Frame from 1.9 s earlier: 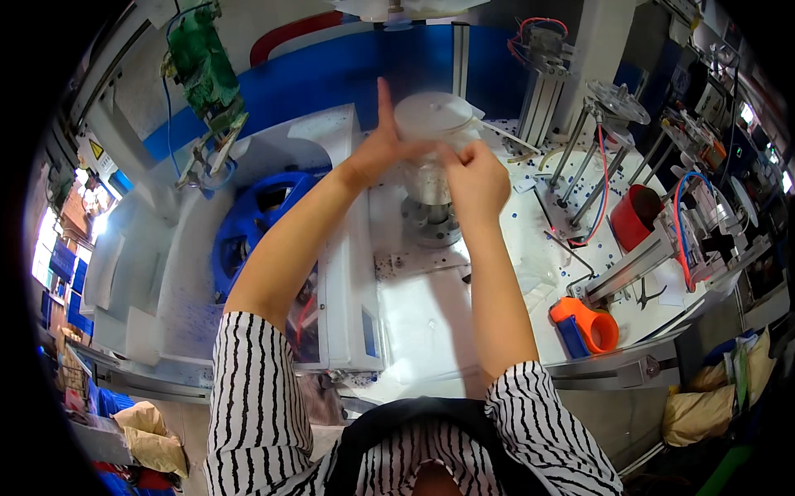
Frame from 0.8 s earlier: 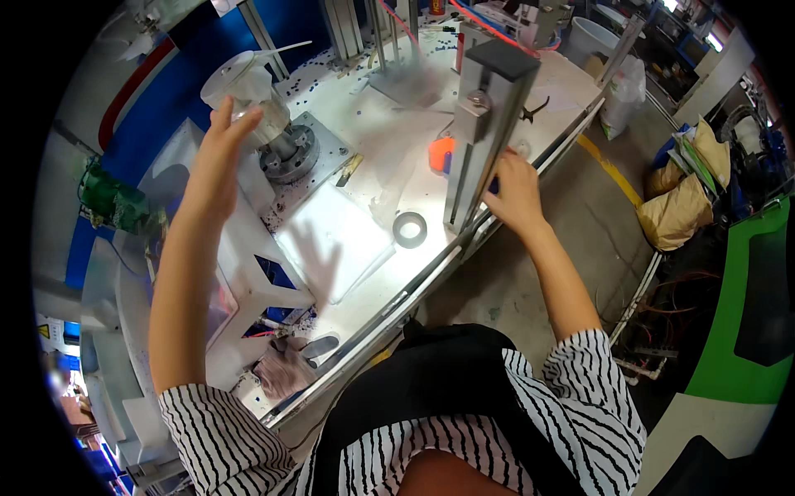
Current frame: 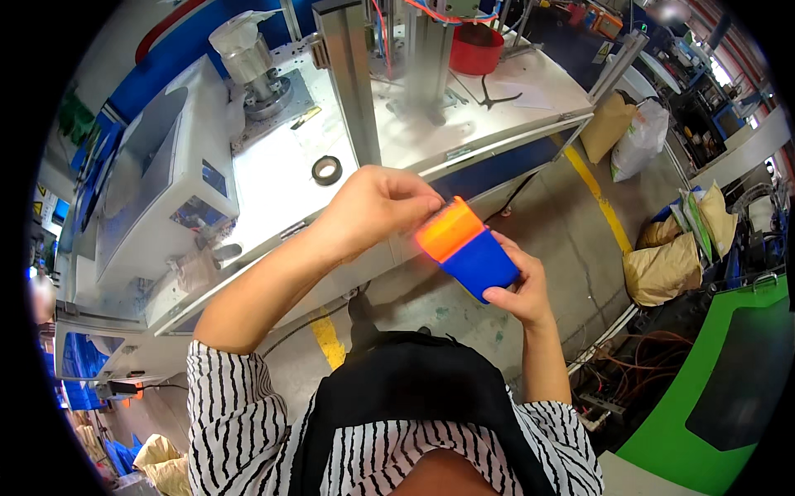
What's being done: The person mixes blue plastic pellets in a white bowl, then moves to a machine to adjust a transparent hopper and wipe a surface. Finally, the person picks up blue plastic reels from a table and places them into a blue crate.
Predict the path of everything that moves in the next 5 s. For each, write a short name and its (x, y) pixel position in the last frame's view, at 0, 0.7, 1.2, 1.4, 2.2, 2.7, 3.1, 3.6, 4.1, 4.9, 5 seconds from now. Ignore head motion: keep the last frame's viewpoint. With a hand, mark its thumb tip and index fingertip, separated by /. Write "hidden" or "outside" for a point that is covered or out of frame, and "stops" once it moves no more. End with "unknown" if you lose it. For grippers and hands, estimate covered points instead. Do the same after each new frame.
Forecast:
orange and blue tape dispenser: (467, 249) (479, 224) (418, 115) (411, 137) stops
strip of clear tape: hidden (437, 173) (335, 98) (283, 167) (211, 61) (249, 12) (257, 16) (308, 4) (279, 20) (270, 31) (269, 34)
left hand: (434, 206)/(434, 208) (390, 171)/(395, 158) (303, 94)/(312, 77) (234, 96)/(238, 82) (189, 39)/(194, 40) outside outside outside (264, 5)/(266, 3) (249, 26)/(253, 25) (250, 27)/(254, 26)
right hand: (481, 294)/(485, 260) (476, 264)/(505, 236) (414, 139)/(435, 113) (452, 115)/(460, 94) (254, 77)/(286, 40) (265, 36)/(294, 11) (276, 47)/(279, 46) (337, 25)/(317, 20) (313, 27)/(290, 27) (289, 34)/(271, 32) (283, 38)/(269, 34)

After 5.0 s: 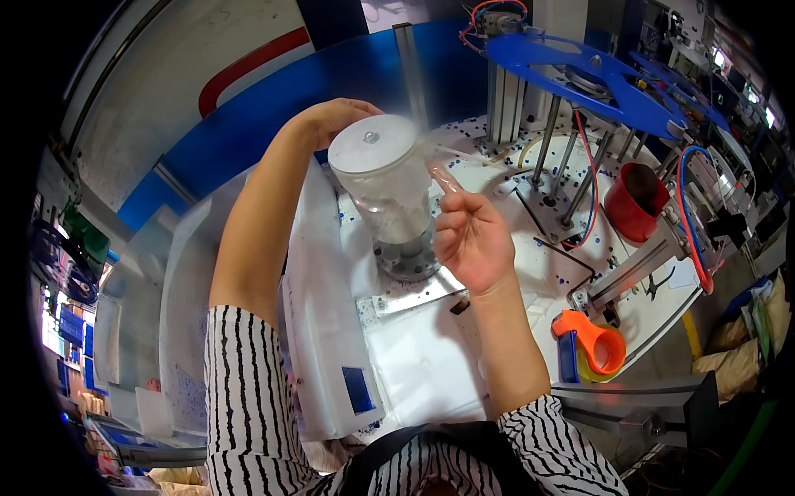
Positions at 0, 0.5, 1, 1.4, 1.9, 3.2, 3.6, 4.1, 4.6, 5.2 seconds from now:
strip of clear tape: (422, 155) (383, 187) (381, 176) hidden hidden hidden hidden hidden hidden hidden
thin white plastic strip: (467, 155) (467, 155) (467, 155) (467, 155) (467, 155) (461, 137) hidden hidden hidden hidden
crumpled white wrapping scrap: (512, 324) (512, 324) (512, 324) (512, 324) hidden hidden hidden hidden hidden (516, 307)
left hand: (380, 123)/(384, 121) (377, 124)/(388, 127) (342, 115)/(355, 125) (365, 189)/(326, 109) (361, 194)/(341, 103) (372, 202)/(331, 132) (378, 202)/(344, 125) (316, 142)/(353, 134) (308, 137)/(348, 134) (288, 126)/(314, 101)
right hand: (468, 195)/(433, 168) (404, 208)/(392, 209) (356, 189)/(343, 196) (400, 230)/(398, 229) (424, 127)/(402, 125) (454, 146)/(446, 117) (454, 207)/(459, 173) (429, 102)/(383, 131) (420, 144)/(436, 128) (517, 306)/(535, 285)

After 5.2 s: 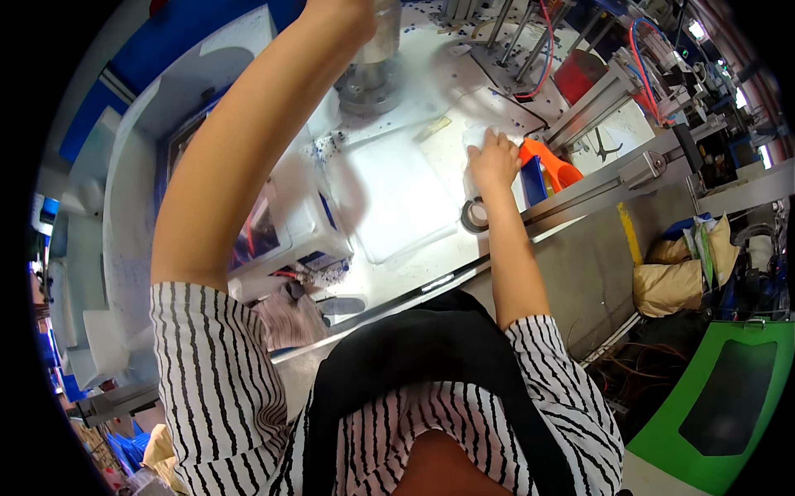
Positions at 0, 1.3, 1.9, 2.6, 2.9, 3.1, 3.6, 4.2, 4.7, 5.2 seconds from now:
crumpled white wrapping scrap: (477, 141) outside outside outside outside outside (170, 491) hidden hidden hidden
white and grey work glove: (296, 317) (284, 379) outside (188, 440) (168, 422) (159, 435) (143, 462) (148, 436) (109, 436) (92, 406)
left hand: outside (338, 480)/(336, 476) outside outside outside outside (177, 488)/(176, 489) (166, 479)/(169, 481) (110, 437)/(108, 430) (93, 409)/(92, 400)
right hand: (475, 147)/(492, 129) (298, 369)/(295, 361) (272, 491)/(275, 489) (204, 488)/(207, 482) (166, 418)/(170, 416) (169, 396)/(174, 395) (140, 455)/(139, 453) (148, 429)/(148, 427) (116, 440)/(114, 439) (96, 407)/(97, 405)

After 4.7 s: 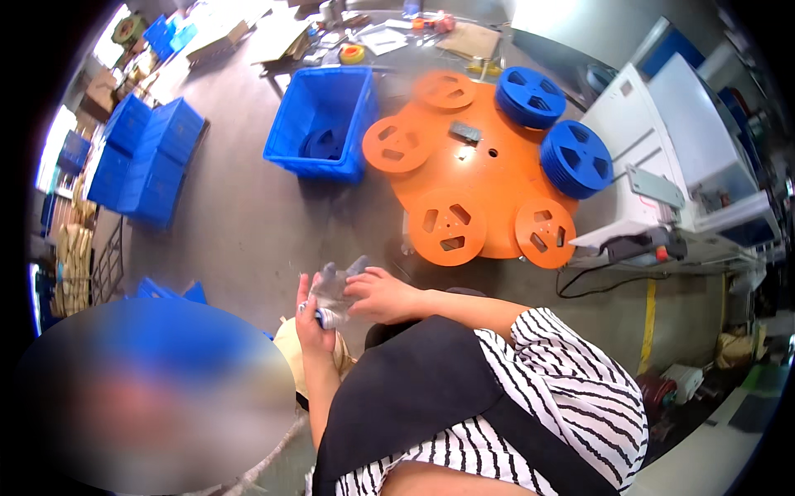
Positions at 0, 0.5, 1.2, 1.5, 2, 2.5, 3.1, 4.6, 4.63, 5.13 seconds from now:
white and grey work glove: (333, 293) (326, 192) (313, 125) (316, 96) hidden hidden hidden hidden hidden hidden
black handheld meter: (465, 133) (465, 133) (465, 133) (465, 133) (465, 133) (465, 133) (465, 133) (535, 97) (535, 97) (461, 127)
left hand: (311, 295)/(304, 275) (312, 192)/(310, 175) (308, 142)/(311, 137) (317, 100)/(327, 94) (356, 84)/(363, 95) (360, 111)/(367, 124) (344, 120)/(342, 132) (402, 130)/(407, 118) stops
right hand: (366, 313)/(356, 308) (323, 198)/(322, 196) (315, 114)/(312, 125) (313, 103)/(320, 113) (340, 78)/(345, 84) (330, 97)/(335, 104) (415, 111)/(419, 116) (522, 99)/(537, 101) (522, 99)/(537, 101) (453, 137)/(468, 124)

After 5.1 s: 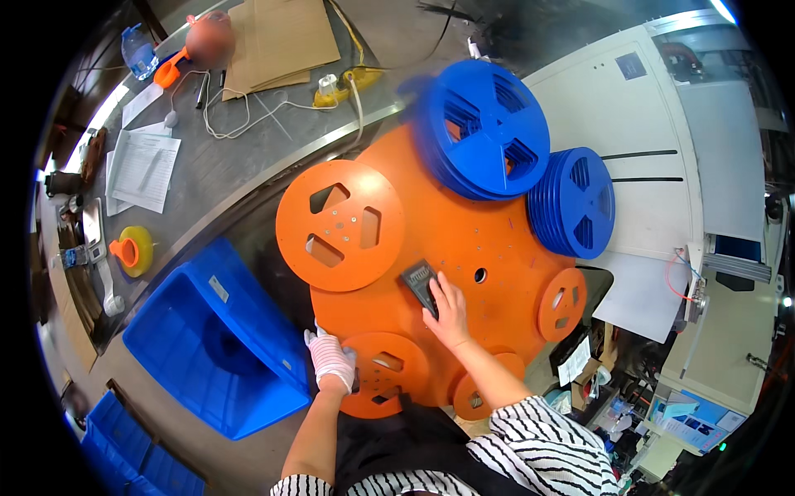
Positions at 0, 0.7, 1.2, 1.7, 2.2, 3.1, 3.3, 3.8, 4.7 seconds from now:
stack of blue plastic reels: (482, 129) (495, 130) (475, 208) (320, 447) outside outside outside outside outside
left hand: (347, 345)/(331, 317) (347, 349)/(327, 315) (346, 342)/(336, 321) (245, 436)/(263, 438) outside outside outside outside outside
right hand: (425, 312)/(434, 280) (412, 143)/(436, 129) (527, 266)/(511, 246) outside outside outside outside outside outside

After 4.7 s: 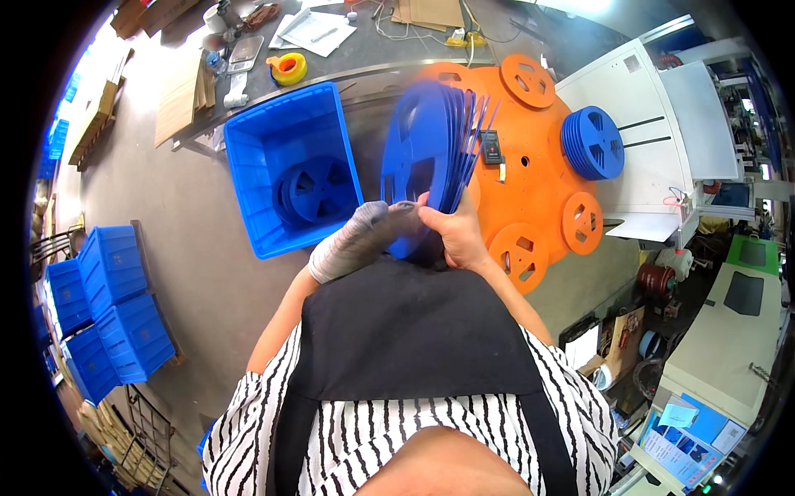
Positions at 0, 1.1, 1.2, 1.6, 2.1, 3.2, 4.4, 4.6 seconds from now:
stack of blue plastic reels: (432, 161) (434, 173) (437, 173) (429, 184) (460, 207) (382, 209) (487, 278) (498, 255)
blue plastic reel: hidden hidden hidden hidden (315, 217) (257, 173) (418, 170) (406, 156)
left hand: (388, 224)/(419, 201) (320, 212)/(331, 189) (328, 229)/(328, 193) (366, 255)/(368, 246) (298, 256)/(314, 260) (225, 215)/(236, 208) (382, 179)/(384, 177) (365, 185)/(367, 177)
right hand: (421, 209)/(428, 192) (516, 193)/(502, 173) (533, 194)/(514, 174) (541, 190)/(518, 172) (502, 188)/(484, 187) (418, 221)/(404, 221) (536, 337)/(517, 315) (556, 349)/(536, 324)

